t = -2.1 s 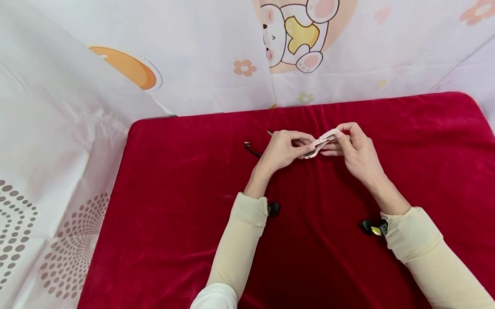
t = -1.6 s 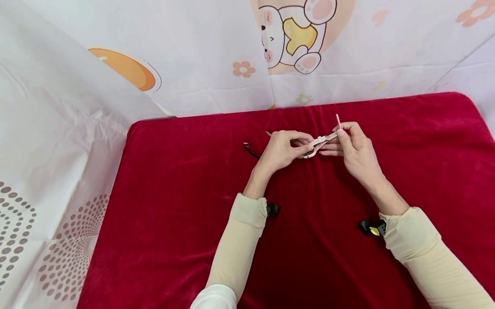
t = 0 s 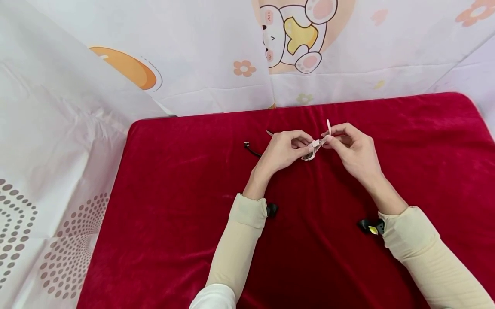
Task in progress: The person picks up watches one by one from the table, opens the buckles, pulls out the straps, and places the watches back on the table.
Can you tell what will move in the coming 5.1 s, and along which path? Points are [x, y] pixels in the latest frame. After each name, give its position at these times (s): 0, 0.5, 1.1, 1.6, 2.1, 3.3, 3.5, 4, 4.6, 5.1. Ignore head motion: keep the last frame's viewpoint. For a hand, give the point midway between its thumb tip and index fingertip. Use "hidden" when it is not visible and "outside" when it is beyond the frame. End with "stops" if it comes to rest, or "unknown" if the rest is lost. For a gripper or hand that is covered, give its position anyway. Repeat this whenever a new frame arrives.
left hand: [314, 145] [315, 145] [315, 143] [317, 144] [314, 146] [318, 143] [317, 143] [317, 142] [314, 137] [310, 136]
right hand: [327, 135] [327, 136] [324, 137] [324, 137] [324, 138] [325, 136] [325, 136] [326, 136] [324, 137] [319, 143]

